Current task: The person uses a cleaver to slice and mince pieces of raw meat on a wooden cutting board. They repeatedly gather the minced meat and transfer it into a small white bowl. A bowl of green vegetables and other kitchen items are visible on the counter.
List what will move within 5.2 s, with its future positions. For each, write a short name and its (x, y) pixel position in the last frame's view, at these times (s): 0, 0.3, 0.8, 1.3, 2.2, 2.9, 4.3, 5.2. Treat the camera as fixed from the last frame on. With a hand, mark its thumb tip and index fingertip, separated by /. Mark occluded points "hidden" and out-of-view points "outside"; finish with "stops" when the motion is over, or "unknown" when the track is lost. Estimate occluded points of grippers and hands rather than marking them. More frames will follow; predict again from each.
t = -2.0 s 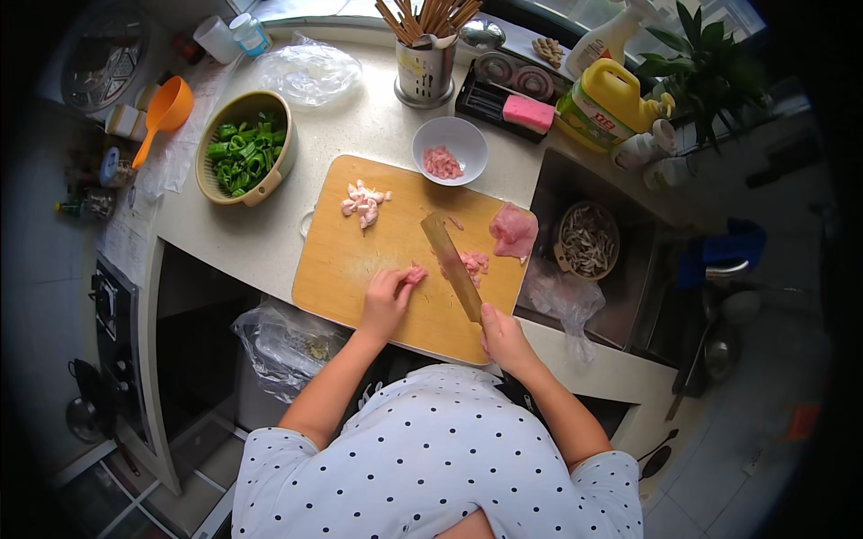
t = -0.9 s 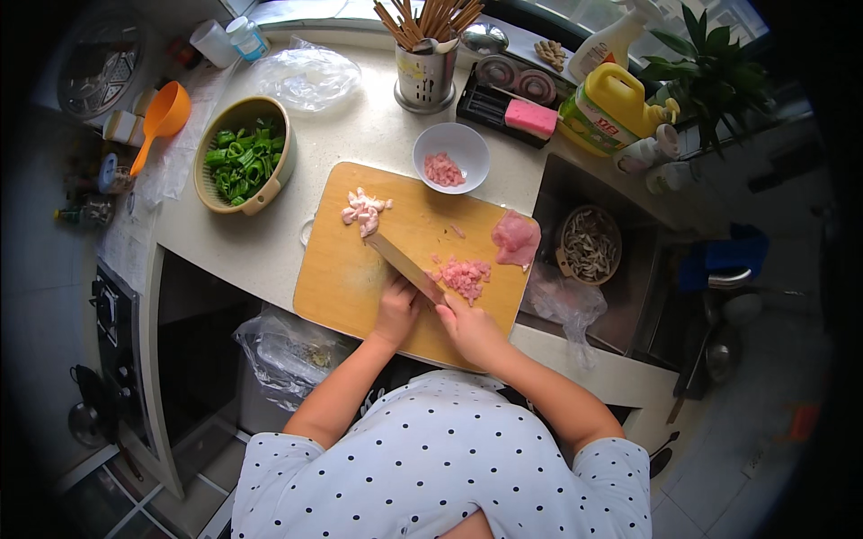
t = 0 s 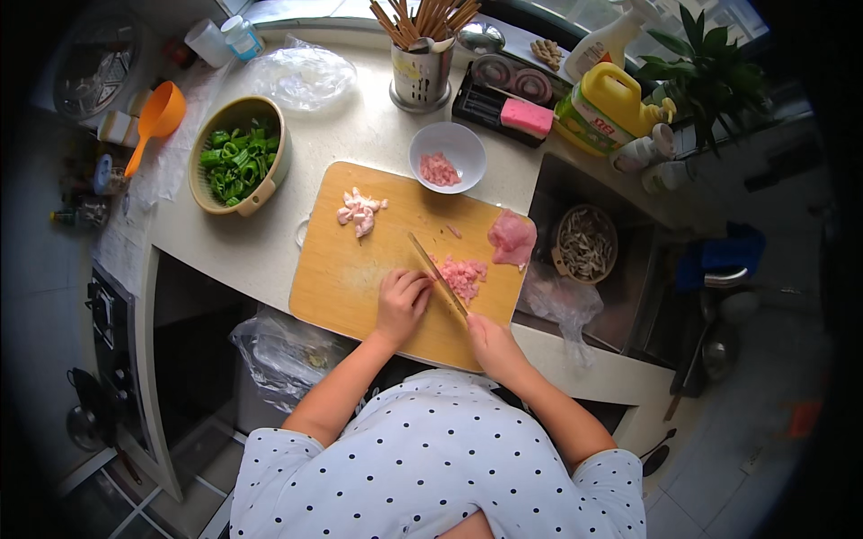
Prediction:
steel cleaver with black handle: (442, 280) (445, 289) (444, 270) (429, 284) (466, 275) (444, 293) (440, 273) (448, 280)
small bunch of raw meat strips: (427, 279) (429, 279) (424, 281) (425, 277) (428, 275) (424, 276) (411, 287) (419, 287)
left hand: (428, 290)/(429, 281) (428, 290)/(429, 281) (416, 292)/(417, 282) (418, 290)/(419, 280) (427, 283)/(424, 278) (424, 288)/(423, 281) (409, 296)/(408, 284) (426, 292)/(420, 278)

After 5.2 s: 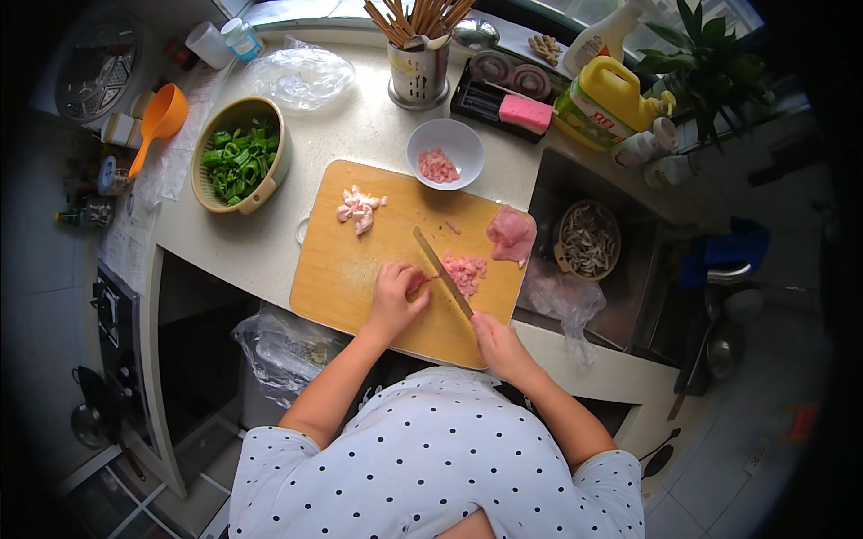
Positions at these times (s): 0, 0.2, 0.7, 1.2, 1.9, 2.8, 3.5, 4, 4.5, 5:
steel cleaver with black handle: (448, 276) (443, 282) (407, 258) (435, 293) (449, 274) (460, 284) (424, 278) (447, 290) (449, 263) (409, 253)
right hand: (474, 317)/(470, 323) (469, 323)/(466, 322) (434, 299)/(437, 298) (463, 328)/(461, 327) (476, 312)/(476, 324) (487, 321)/(487, 334) (449, 311)/(454, 319) (473, 324)/(472, 326) (470, 303)/(469, 310) (432, 291)/(436, 291)

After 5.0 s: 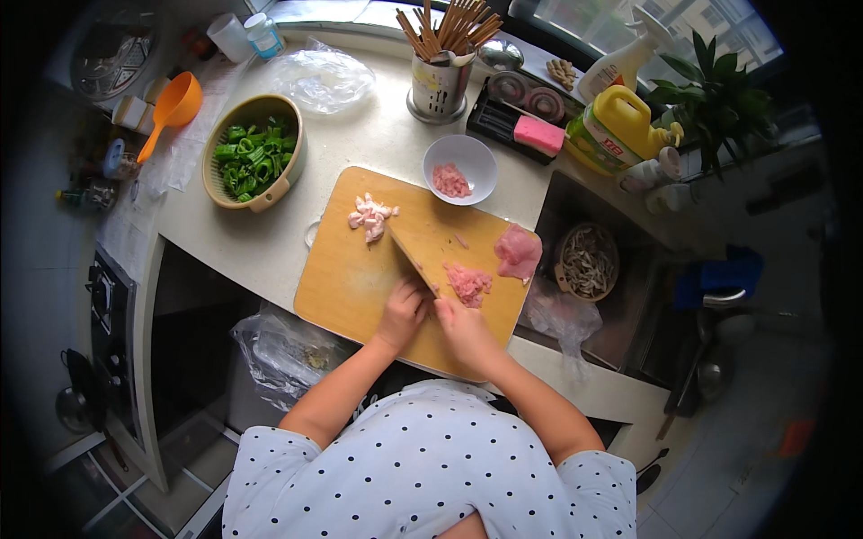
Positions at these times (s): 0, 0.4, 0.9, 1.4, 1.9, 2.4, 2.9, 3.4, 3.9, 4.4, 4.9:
steel cleaver with black handle: (415, 264) (440, 305) (455, 281) (439, 297) (442, 285) (427, 274) (438, 299) (444, 282) (411, 274) (430, 306) (448, 290)
left hand: (425, 298)/(428, 289) (423, 302)/(427, 292) (432, 292)/(431, 285) (424, 298)/(426, 290) (418, 299)/(420, 290) (418, 297)/(421, 290) (419, 291)/(423, 283) (413, 294)/(418, 287) stops
right hand: (437, 303)/(439, 304) (465, 338)/(467, 343) (479, 321)/(477, 332) (462, 334)/(463, 340) (468, 328)/(465, 334) (449, 312)/(448, 319) (461, 335)/(461, 341) (463, 321)/(462, 326) (429, 312)/(436, 321) (454, 345)/(458, 352) (465, 330)/(464, 340)

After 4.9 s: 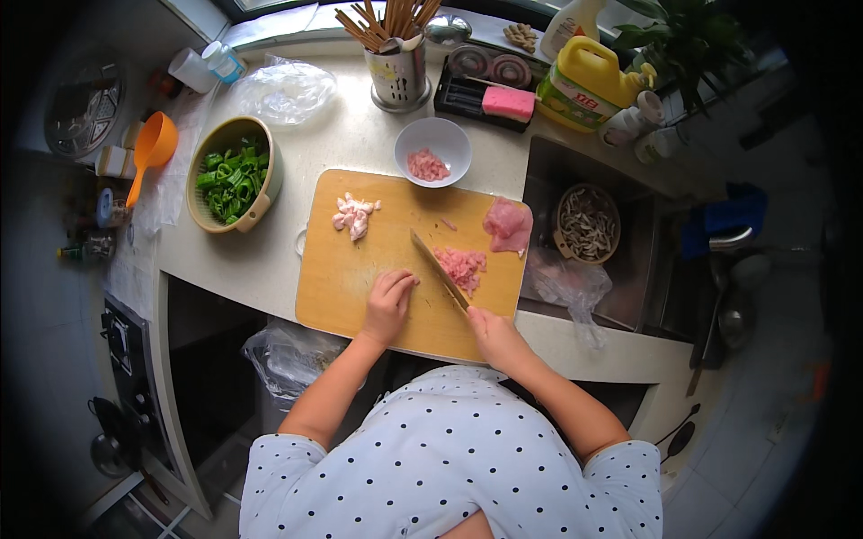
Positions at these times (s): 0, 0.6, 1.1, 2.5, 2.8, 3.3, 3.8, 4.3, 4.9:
steel cleaver with black handle: (442, 275) (394, 271) (441, 274) (453, 276) (449, 265) (452, 275) (452, 296) (452, 267) (419, 275)
small bunch of raw meat strips: (411, 279) (414, 278) (417, 278) (432, 271) (431, 273) stops
left hand: (408, 288)/(410, 279) (400, 290)/(408, 280) (408, 285)/(407, 278) (421, 282)/(422, 274) (430, 274)/(425, 264) (428, 280)/(426, 272) (428, 282)/(428, 275) (421, 286)/(422, 280) (416, 289)/(419, 283)
right hand: (466, 313)/(468, 323) (420, 305)/(432, 314) (472, 309)/(472, 322) (480, 313)/(481, 326) (475, 303)/(477, 319) (481, 312)/(482, 327) (477, 331)/(477, 339) (474, 302)/(474, 314) (451, 311)/(455, 319)

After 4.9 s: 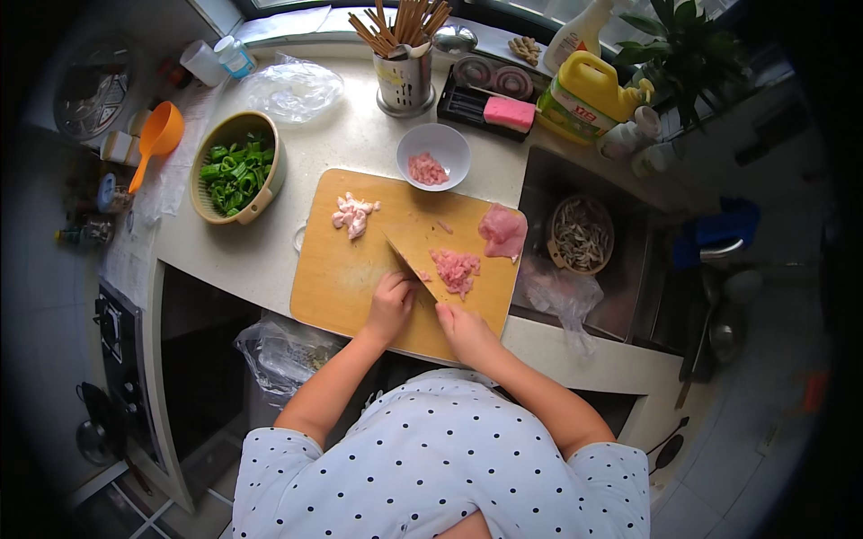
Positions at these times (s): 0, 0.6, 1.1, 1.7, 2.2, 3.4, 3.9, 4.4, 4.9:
steel cleaver with black handle: (415, 275) (476, 264) (452, 283) (518, 262) (476, 281) (465, 278) (492, 227) (541, 263) (566, 287)
pile of minced raw meat: (456, 269) (456, 269) (456, 269) (456, 269) (454, 277) (453, 257) (439, 177) (432, 165) (432, 165)
left hand: (412, 289)/(415, 284) (434, 244)/(441, 229) (394, 248)/(397, 238) (425, 261)/(432, 249) (432, 264)/(441, 253) (470, 257)/(464, 236) (450, 147)/(447, 147) (439, 154)/(443, 150) (471, 203)/(480, 192)
right hand: (445, 311)/(448, 321) (493, 307)/(497, 302) (470, 329)/(488, 304) (526, 301)/(518, 317) (489, 330)/(495, 320) (459, 315)/(459, 333) (491, 268)/(490, 283) (538, 306)/(536, 320) (563, 330)/(565, 336)

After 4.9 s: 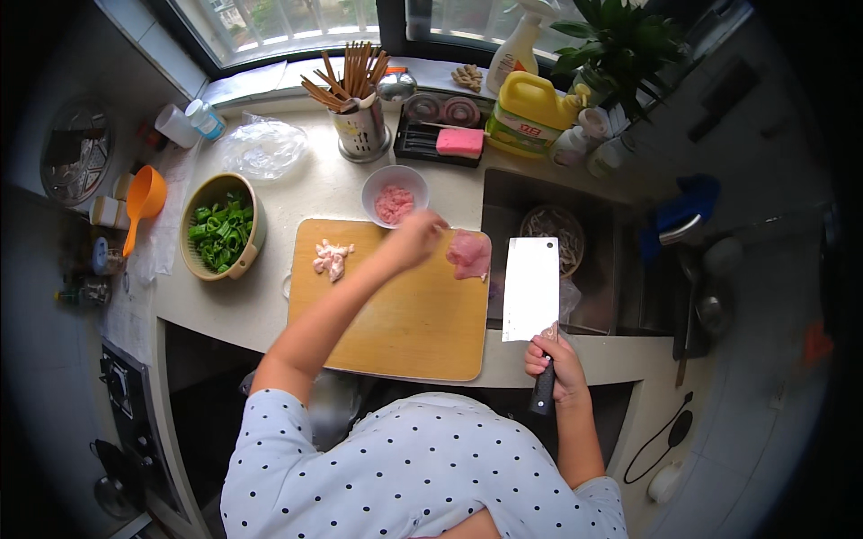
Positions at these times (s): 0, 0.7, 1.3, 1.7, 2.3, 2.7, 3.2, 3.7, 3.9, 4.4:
steel cleaver with black handle: (533, 295) (563, 313) (559, 308) (557, 306) (555, 313) (494, 309) (476, 309) (474, 317) (446, 307) (428, 323)
slice of raw pink meat: (469, 253) (474, 254) (385, 284) (387, 283) (395, 285) (405, 296) (404, 297) (406, 302) (412, 305) (413, 305)
left hand: (435, 232)/(441, 221) (462, 255)/(461, 239) (394, 275)/(396, 264) (458, 260)/(455, 244) (395, 273)/(392, 262) (397, 310)/(401, 301) (390, 343)/(387, 339) (388, 288)/(396, 280) (407, 321)/(411, 309) (416, 329)/(416, 315)
right hand: (536, 335)/(540, 340) (560, 351)/(555, 351) (558, 347)/(555, 349) (555, 347)/(555, 343) (557, 356)/(557, 357) (508, 359)/(504, 353) (488, 360)/(486, 353) (491, 361)/(490, 344) (481, 349)/(477, 326) (462, 359)/(463, 345)

